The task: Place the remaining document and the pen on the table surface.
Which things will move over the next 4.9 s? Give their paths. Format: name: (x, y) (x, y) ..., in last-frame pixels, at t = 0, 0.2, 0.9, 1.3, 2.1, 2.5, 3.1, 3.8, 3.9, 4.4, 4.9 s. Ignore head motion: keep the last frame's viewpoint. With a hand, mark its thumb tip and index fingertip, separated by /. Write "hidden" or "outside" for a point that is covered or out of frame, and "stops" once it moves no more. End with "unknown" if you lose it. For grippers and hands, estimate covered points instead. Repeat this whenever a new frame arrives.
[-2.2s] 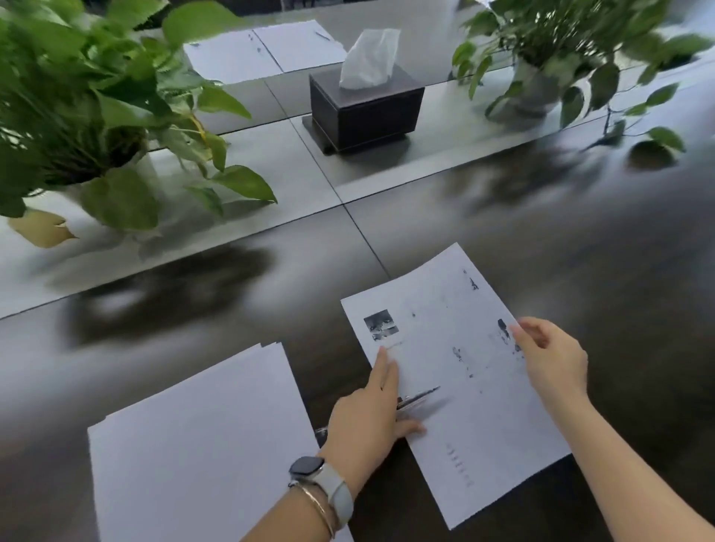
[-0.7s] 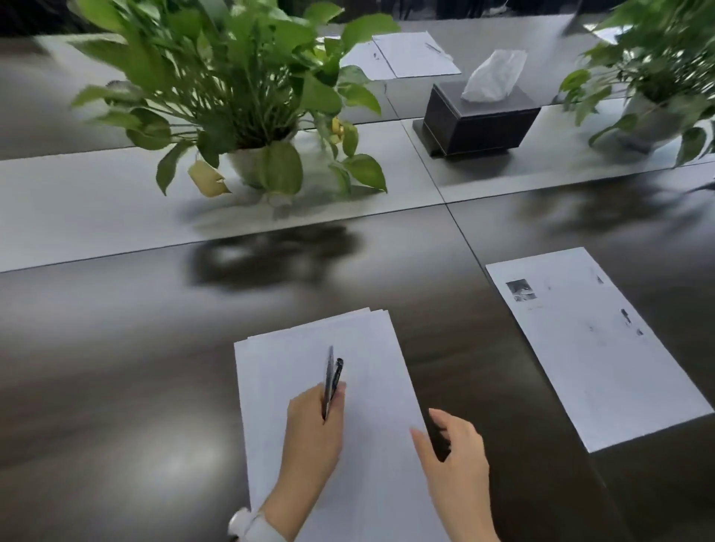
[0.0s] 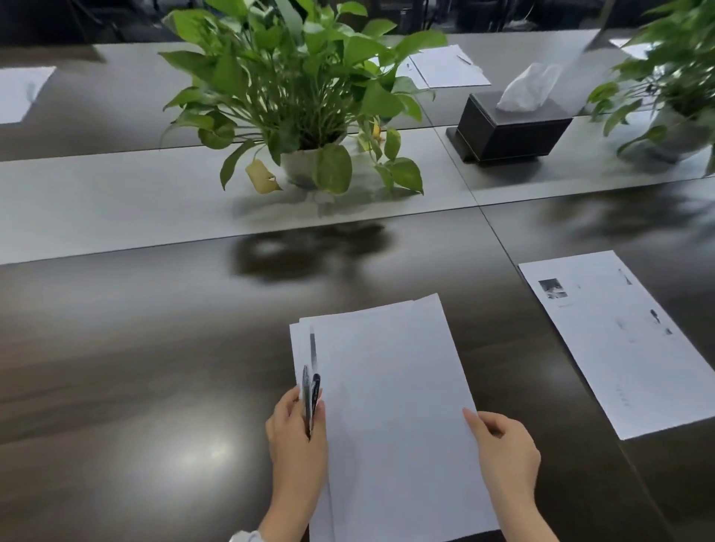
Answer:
printed sheet with one small photo and faint marks: (620, 338) (620, 338) (632, 332) (634, 333) (621, 332) (621, 332) (621, 332) (621, 332) (621, 332) hidden hidden
blank white sheet: (397, 419) (431, 396) (522, 361) (529, 358) (521, 359) (521, 359) (521, 359) (521, 359) (521, 359) (521, 359) hidden
printed sheet with several photos: (311, 352) (311, 352) (311, 352) (311, 352) (311, 352) (311, 352) (311, 352) (348, 455) (334, 474) outside hidden
black capped pen: (314, 408) (387, 400) (497, 386) (503, 380) (481, 377) (476, 365) (478, 357) (480, 361) (480, 361) (480, 361) hidden
silver pen: (306, 409) (393, 394) (518, 383) (526, 379) (474, 345) (398, 370) (293, 411) (251, 456) (227, 487) outside hidden
left hand: (317, 401)/(320, 387) (395, 391)/(399, 367) (545, 403)/(513, 333) (553, 399)/(521, 328) (493, 329)/(507, 337) (408, 347)/(413, 346) (308, 393)/(315, 382) (264, 440)/(273, 429) (245, 465)/(259, 470) outside unknown
right hand: (469, 409)/(468, 417) (520, 384)/(517, 392) (606, 352)/(621, 334) (613, 351)/(629, 333) (489, 392)/(489, 373) (481, 376)/(474, 365) (463, 383)/(467, 367) (413, 442)/(405, 439) (400, 460)/(391, 457) outside unknown

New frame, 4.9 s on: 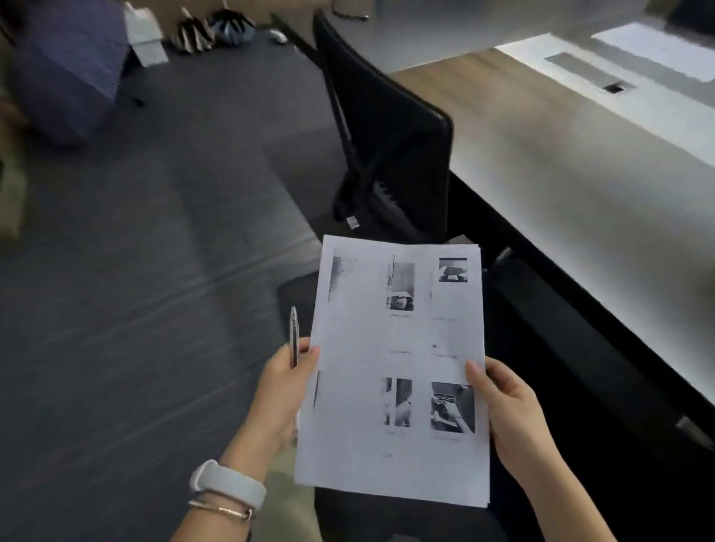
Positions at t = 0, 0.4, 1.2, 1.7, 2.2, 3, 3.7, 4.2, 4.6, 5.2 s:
printed sheet with several photos: (395, 363) (186, 240) (235, 51) (314, 18) (358, 27) (445, 86) (464, 104) (496, 144) (513, 161) (516, 125)
blank white sheet: hidden hidden hidden hidden hidden hidden (447, 75) (464, 91) (469, 85) (467, 93)
silver pen: (295, 360) (104, 253) (190, 50) (288, 9) (340, 17) (430, 53) (437, 77) (459, 94) (468, 83) (466, 101)
left hand: (317, 350)/(327, 347) (127, 242)/(131, 238) (204, 48)/(207, 47) (298, 9)/(302, 9) (350, 18)/(352, 16) (433, 52)/(434, 58) (435, 71)/(442, 78) (461, 92)/(480, 91) (471, 77)/(486, 88) (467, 100)/(486, 100)
right hand: (468, 364)/(454, 363) (244, 234)/(239, 236) (269, 58)/(267, 57) (334, 33)/(334, 32) (373, 35)/(376, 35) (465, 87)/(465, 83) (486, 98)/(485, 103) (530, 125)/(534, 134) (551, 139)/(559, 150) (499, 109)/(521, 123)

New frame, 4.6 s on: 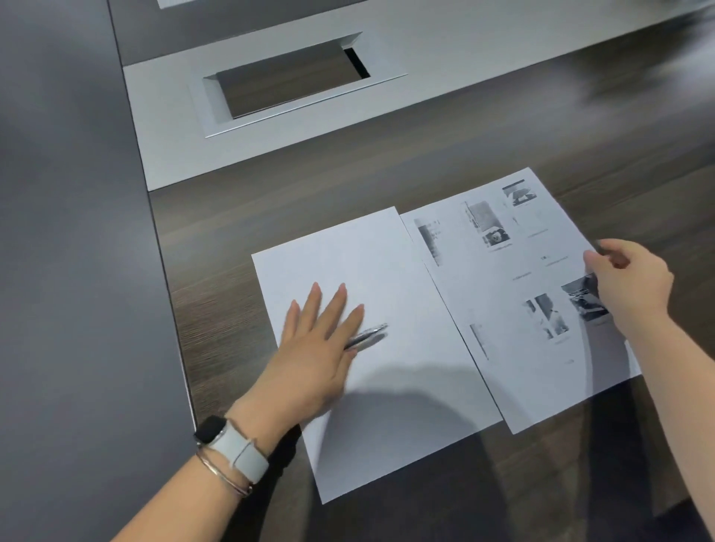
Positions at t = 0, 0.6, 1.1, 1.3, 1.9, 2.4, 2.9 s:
silver pen: (353, 341) (398, 357) (402, 357) (404, 359) (409, 359) (386, 338) (312, 360)
left hand: (361, 339)/(362, 295) (397, 353)/(399, 306) (402, 350)/(402, 304) (405, 346)/(401, 312) (406, 347)/(405, 310) (406, 330)/(399, 291) (318, 411)/(271, 337)
right hand: (592, 247)/(601, 240) (477, 305)/(491, 265) (476, 305)/(491, 265) (477, 304)/(491, 265) (477, 305)/(491, 266) (432, 316)/(437, 287) (326, 375)/(325, 360)

